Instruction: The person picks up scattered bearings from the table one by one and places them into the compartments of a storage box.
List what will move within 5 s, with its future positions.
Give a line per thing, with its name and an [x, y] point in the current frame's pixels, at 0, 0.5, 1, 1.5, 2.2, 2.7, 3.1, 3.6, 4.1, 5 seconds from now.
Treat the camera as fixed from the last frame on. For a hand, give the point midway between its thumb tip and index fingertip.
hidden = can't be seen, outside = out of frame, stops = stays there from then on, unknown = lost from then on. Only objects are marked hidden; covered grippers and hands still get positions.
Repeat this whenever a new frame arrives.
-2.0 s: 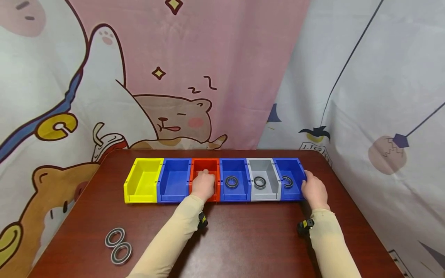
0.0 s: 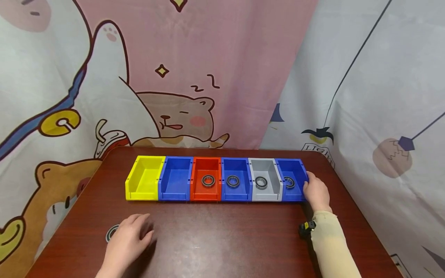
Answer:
metal ring bearing: [122, 250] [122, 250] [123, 249] [123, 248] [124, 232] [150, 199] [170, 179] [179, 176] [182, 179] [181, 180]
left hand: [152, 226] [132, 240] [125, 250] [124, 252] [125, 234] [152, 200] [173, 180] [181, 177] [184, 180] [184, 180]

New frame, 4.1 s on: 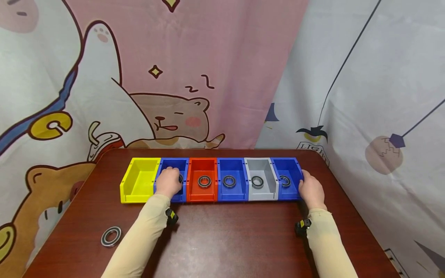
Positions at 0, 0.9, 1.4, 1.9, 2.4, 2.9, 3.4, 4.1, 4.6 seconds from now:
metal ring bearing: [111, 236] [111, 236] [111, 236] [111, 236] [111, 236] [114, 235] [114, 234] [123, 211] [133, 187]
left hand: [180, 181] [180, 181] [160, 189] [142, 208] [129, 229] [120, 238] [116, 237] [125, 214] [134, 189]

